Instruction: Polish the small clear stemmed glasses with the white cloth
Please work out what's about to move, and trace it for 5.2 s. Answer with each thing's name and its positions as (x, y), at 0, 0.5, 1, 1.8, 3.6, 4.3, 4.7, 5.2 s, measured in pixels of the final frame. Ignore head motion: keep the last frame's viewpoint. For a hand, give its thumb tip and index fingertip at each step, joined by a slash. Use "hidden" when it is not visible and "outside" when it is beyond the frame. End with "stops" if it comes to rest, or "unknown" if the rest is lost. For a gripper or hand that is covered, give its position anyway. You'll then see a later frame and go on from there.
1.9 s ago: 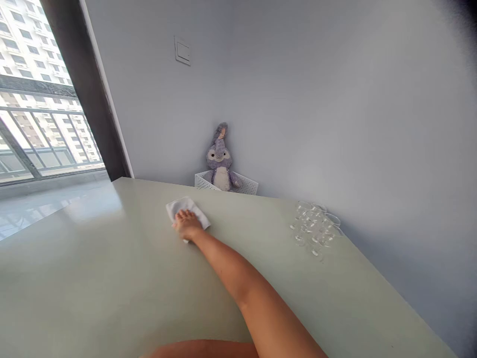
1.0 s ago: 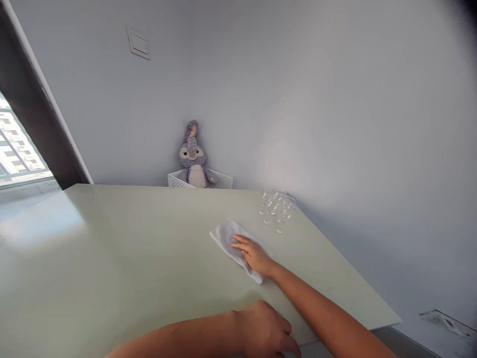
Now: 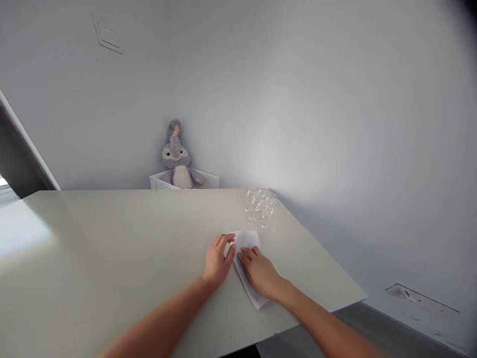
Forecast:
small clear stemmed glass: hidden (252, 213) (252, 215) (136, 219) stops
small clear stemmed glass: hidden hidden hidden hidden (251, 203) (188, 223) (150, 235) (150, 235)
left hand: (233, 245)/(237, 238) (227, 243)/(227, 237) (227, 241)/(229, 247) (218, 227)/(217, 220) (176, 236)/(183, 231) (203, 259)/(221, 254) (202, 258)/(221, 253) (203, 257)/(219, 257)
right hand: (248, 265)/(238, 258) (240, 248)/(232, 254) (248, 223)/(246, 214) (271, 229)/(274, 226) (248, 213)/(253, 205) (187, 233)/(186, 228) (217, 226)/(216, 222) (257, 212)/(262, 212)

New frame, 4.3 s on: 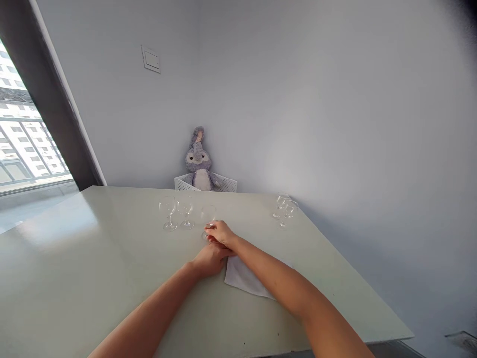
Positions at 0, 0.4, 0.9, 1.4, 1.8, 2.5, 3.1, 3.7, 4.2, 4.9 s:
small clear stemmed glass: (208, 223) (176, 230) (176, 230) (176, 230) (176, 230) (176, 230) (176, 230) (176, 230) (175, 225) (176, 221)
small clear stemmed glass: (283, 212) (283, 212) (283, 212) (224, 223) (191, 223) stops
small clear stemmed glass: hidden hidden hidden (278, 206) (278, 206) (256, 212) (211, 217) stops
left hand: (220, 259)/(238, 257) (219, 258)/(238, 255) (221, 257)/(236, 260) (222, 258)/(235, 259) (224, 257)/(234, 260) (224, 255)/(235, 259) (223, 255)/(235, 258) (202, 247)/(198, 256) (179, 238)/(177, 243) (188, 230)/(186, 235)
right hand: (207, 232)/(205, 228) (235, 229)/(234, 225) (276, 219)/(280, 219) (223, 230)/(223, 225) (261, 216)/(262, 215) (250, 216)/(251, 215) (219, 229)/(217, 223) (253, 235)/(252, 235) (251, 239)/(249, 239) (250, 241)/(248, 242)

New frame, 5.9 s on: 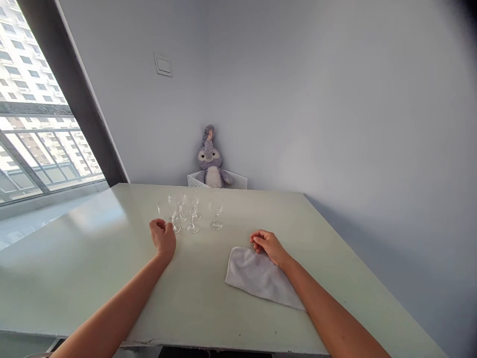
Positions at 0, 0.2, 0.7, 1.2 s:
left hand: (170, 227)/(167, 222) (171, 227)/(165, 219) (174, 228)/(167, 218) (222, 218)/(219, 218)

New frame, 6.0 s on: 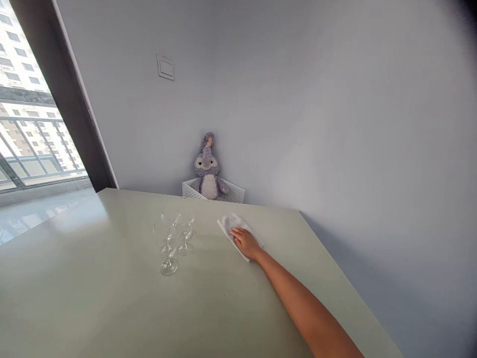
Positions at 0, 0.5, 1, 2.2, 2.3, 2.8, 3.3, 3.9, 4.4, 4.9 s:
white cloth: (238, 235) (286, 236) (306, 281) (269, 272) (263, 259) (225, 273) (236, 265) (231, 265) stops
small clear stemmed glass: hidden hidden hidden (213, 244) (223, 238) (222, 243) (226, 246) (224, 248) (224, 249) (226, 253)
right hand: (237, 240)/(230, 234) (284, 238)/(278, 232) (299, 282)/(294, 269) (276, 252)/(267, 251) (270, 242)/(263, 240) (232, 262)/(231, 249) (241, 256)/(234, 258) (233, 264)/(229, 266) (232, 265)/(230, 267) (230, 269)/(228, 271)

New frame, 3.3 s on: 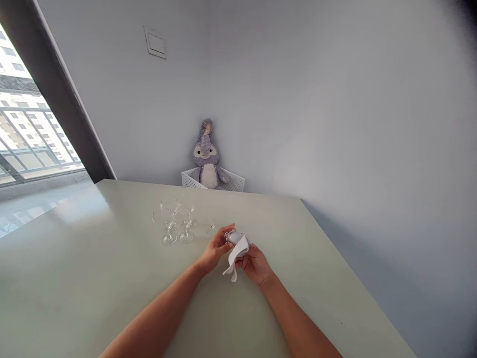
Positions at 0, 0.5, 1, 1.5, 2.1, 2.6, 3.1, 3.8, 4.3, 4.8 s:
white cloth: (236, 252) (232, 251) (231, 253) (230, 255) (246, 257) (245, 231) (250, 230) (241, 241) (241, 234) (232, 248)
small clear stemmed glass: (226, 234) (224, 236) (224, 239) (226, 242) (239, 248) (230, 233) (247, 243) (238, 239) (228, 240) (216, 231)
left hand: (233, 244)/(234, 229) (229, 240)/(233, 230) (230, 241)/(235, 231) (229, 240)/(232, 233) (233, 252)/(233, 246) (225, 241)/(225, 249) (237, 253)/(239, 242) (237, 248)/(232, 228) (232, 241)/(223, 228) (219, 233)/(207, 220)
right hand: (241, 243)/(234, 245) (234, 250)/(230, 253) (233, 251)/(231, 253) (231, 255)/(229, 257) (249, 259)/(246, 258) (241, 249)/(239, 232) (266, 228)/(257, 233) (236, 249)/(233, 247) (243, 245)/(239, 231) (231, 257)/(228, 255)

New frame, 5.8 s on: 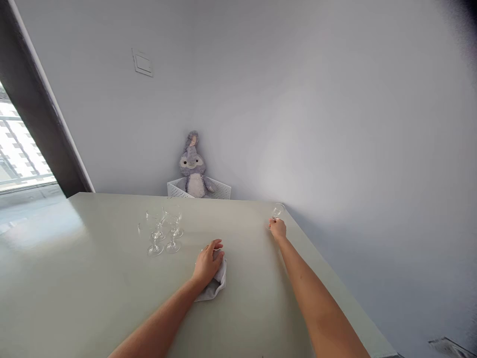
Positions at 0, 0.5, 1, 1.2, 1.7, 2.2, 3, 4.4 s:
white cloth: (215, 279) (215, 279) (208, 272) (211, 271) (233, 266) (230, 264) (225, 260) (224, 258)
small clear stemmed glass: (173, 237) (173, 237) (173, 237) (175, 235) (183, 232) (216, 242) (218, 248) (219, 248)
left hand: (220, 253)/(222, 242) (209, 245)/(208, 240) (177, 243)/(174, 245) (177, 239)/(171, 237) (174, 231)/(182, 230) (222, 248)/(215, 235) (222, 250)/(222, 239) (218, 251)/(222, 244)
right hand: (270, 218)/(270, 221) (274, 226)/(275, 225) (217, 266)/(224, 265) (221, 257)/(224, 260) (246, 241)/(244, 242) unknown

